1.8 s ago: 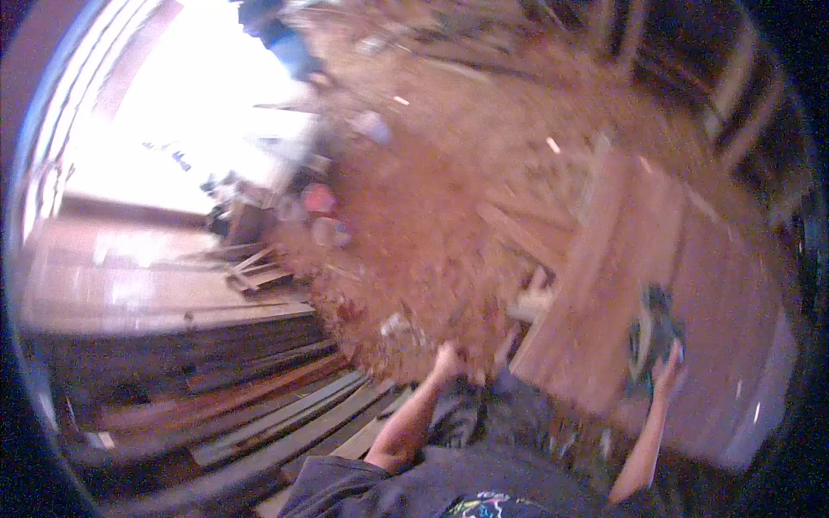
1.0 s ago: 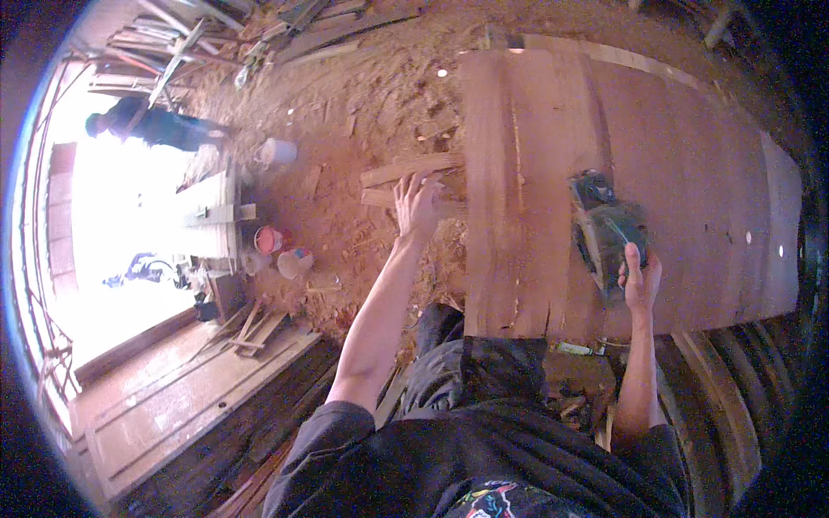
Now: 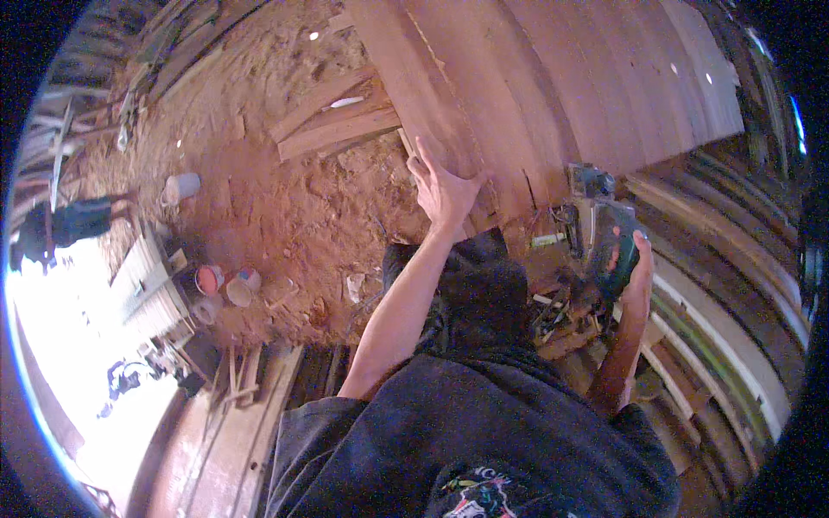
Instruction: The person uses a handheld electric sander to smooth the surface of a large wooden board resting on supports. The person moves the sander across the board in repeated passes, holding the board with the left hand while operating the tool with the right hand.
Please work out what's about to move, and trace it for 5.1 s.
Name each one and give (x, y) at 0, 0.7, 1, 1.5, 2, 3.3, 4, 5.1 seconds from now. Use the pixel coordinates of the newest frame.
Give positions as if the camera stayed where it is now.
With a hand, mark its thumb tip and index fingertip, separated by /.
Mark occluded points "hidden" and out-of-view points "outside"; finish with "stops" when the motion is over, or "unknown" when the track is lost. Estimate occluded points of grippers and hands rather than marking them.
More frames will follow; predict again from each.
teal and grey electric sander: (601, 236) (563, 238) (513, 206) (455, 90) (457, 94) (496, 159) outside (463, 106)
left hand: (483, 177)/(413, 144) (435, 173)/(430, 164) (427, 176)/(421, 166) (434, 180)/(429, 170) (431, 181)/(426, 171) (438, 181)/(436, 168) (431, 182)/(427, 171) (430, 173)/(444, 168)
right hand: (637, 231)/(618, 230) (567, 260)/(574, 254) (547, 206)/(533, 199) (480, 54)/(476, 80) (490, 87)/(484, 99) (541, 178)/(529, 192) outside (496, 98)/(499, 108)

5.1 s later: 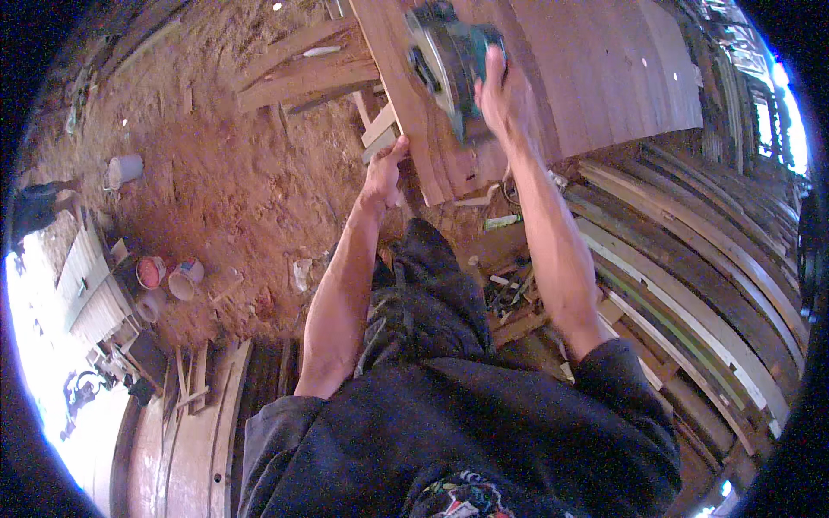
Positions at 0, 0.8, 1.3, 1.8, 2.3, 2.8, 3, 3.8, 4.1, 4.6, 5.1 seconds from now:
teal and grey electric sander: (452, 65) (481, 134) outside outside (505, 228) (464, 89) (435, 13) (500, 21) (550, 187) (513, 77) outside
left hand: (404, 138)/(417, 135) (406, 136)/(421, 140) (414, 140)/(418, 149) (404, 142)/(410, 145) (395, 133)/(405, 132) (402, 127)/(410, 126) (411, 128)/(412, 130) (446, 139)/(388, 134) (444, 136)/(385, 133) (442, 127)/(394, 126) (443, 136)/(394, 133)
right hand: (491, 57)/(487, 72) (526, 140)/(508, 153) outside outside (539, 260)/(530, 254) (504, 87)/(494, 105) outside/(467, 11) (529, 9)/(519, 24) (589, 215)/(573, 212) (550, 83)/(537, 95) outside

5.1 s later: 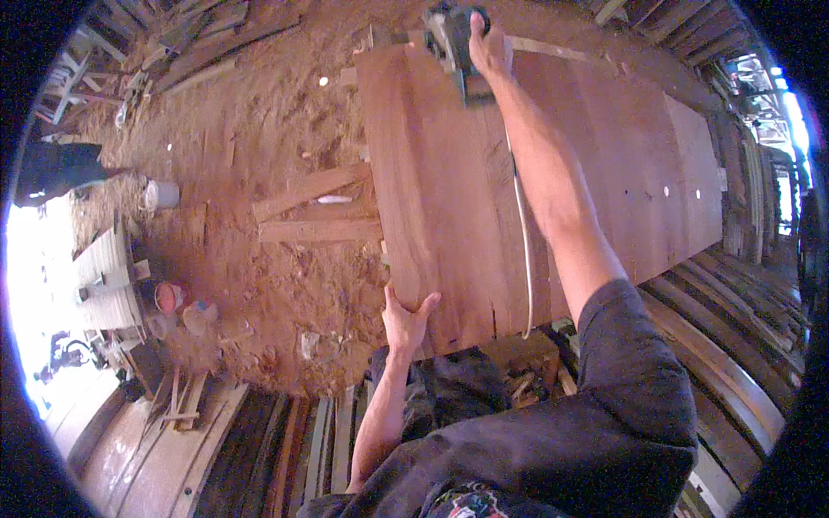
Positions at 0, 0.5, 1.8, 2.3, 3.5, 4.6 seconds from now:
teal and grey electric sander: (455, 41) (514, 245) (465, 53) (528, 315) (560, 209) (503, 59)
left hand: (438, 297)/(396, 281) (440, 291)/(401, 275) (437, 295)/(398, 279) (437, 289)/(395, 269) (430, 268)/(369, 258) (436, 278)/(379, 258)
right hand: (473, 13)/(486, 22) (546, 262)/(538, 256) (480, 10)/(492, 17) (548, 339)/(546, 324) (588, 205)/(580, 199) (525, 24)/(525, 23)

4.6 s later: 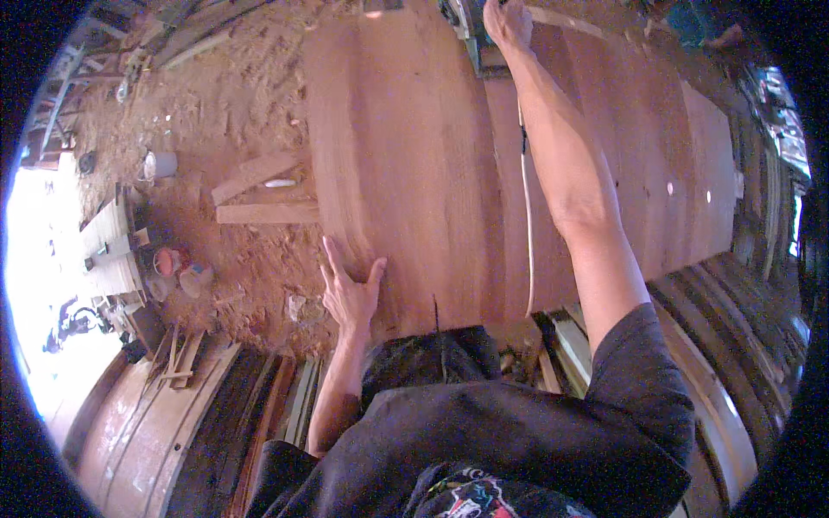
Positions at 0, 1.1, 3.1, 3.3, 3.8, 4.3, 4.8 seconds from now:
teal and grey electric sander: (471, 22) (524, 259) (539, 26) (521, 61) (561, 326) (554, 122) (535, 54)
left hand: (381, 261)/(322, 239) (381, 250)/(320, 226) (385, 262)/(327, 234) (374, 265)/(316, 243) (371, 248)/(317, 227) (376, 257)/(318, 233) (374, 258)/(318, 236)
right hand: outside (551, 280)/(546, 273) outside (545, 22)/(550, 24) (579, 358)/(577, 347) (587, 119)/(584, 118) (559, 15)/(566, 14)

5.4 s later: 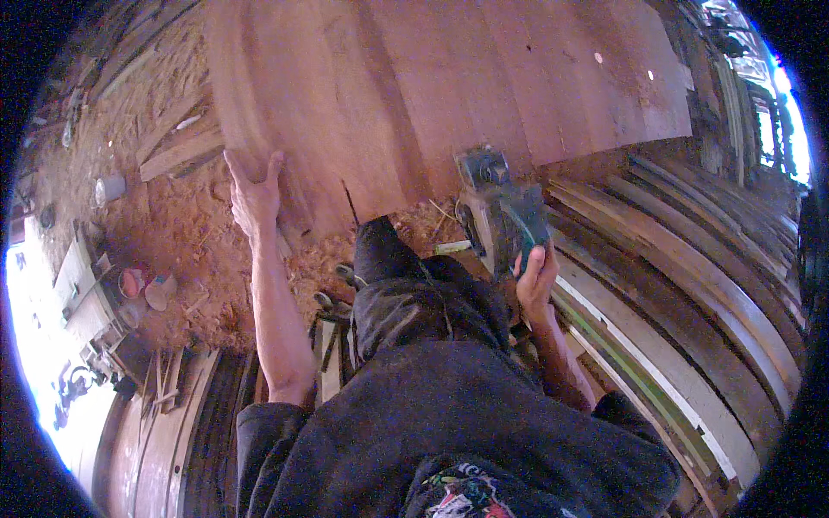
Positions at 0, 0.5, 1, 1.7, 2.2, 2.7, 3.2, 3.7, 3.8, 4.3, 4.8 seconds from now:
teal and grey electric sander: (500, 215) (447, 30) (469, 208) (400, 31) outside (507, 173) (469, 33) outside outside (554, 187) outside
left hand: (282, 155)/(225, 153) (287, 154)/(230, 150) (275, 201)/(271, 208) (278, 208)/(282, 219) (277, 224)/(244, 220) (364, 148)/(340, 117) (389, 78)/(368, 51) (390, 81)/(367, 52) (389, 79)/(368, 51) (420, 52)/(393, 25) unknown
right hand: (532, 246)/(527, 235) (477, 5)/(480, 14) (503, 242)/(494, 237) (427, 6)/(430, 22) outside (532, 203)/(534, 193) (495, 30)/(499, 37) outside outside (581, 219)/(574, 217) outside

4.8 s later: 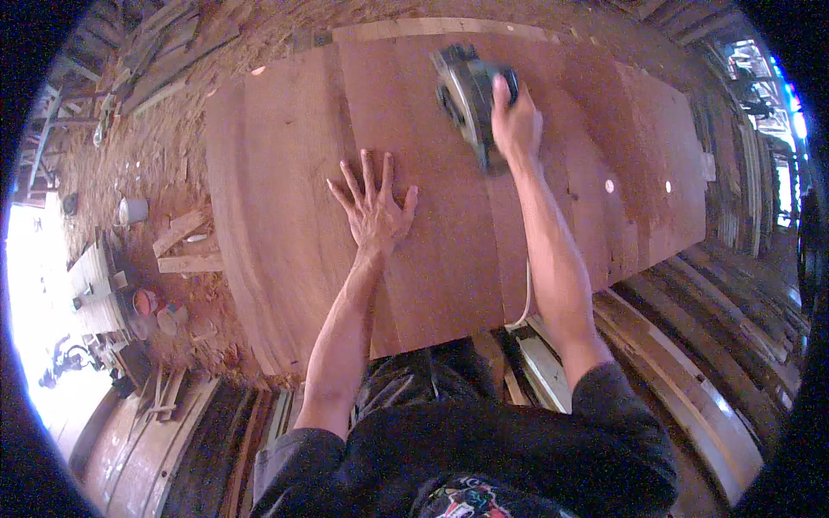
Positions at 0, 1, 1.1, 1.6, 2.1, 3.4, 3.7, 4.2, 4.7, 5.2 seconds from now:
teal and grey electric sander: (474, 100) (524, 331) (524, 312) (493, 120) (495, 96) (480, 74) (503, 97) (555, 333) (516, 101) (509, 113)
right hand: (495, 79)/(506, 86) (541, 368)/(539, 356) (543, 346)/(542, 335) (524, 102)/(527, 106) (511, 44)/(524, 44) (502, 49)/(513, 56) (514, 41)/(527, 42) (574, 364)/(573, 353) (543, 91)/(545, 91) (538, 97)/(541, 96)

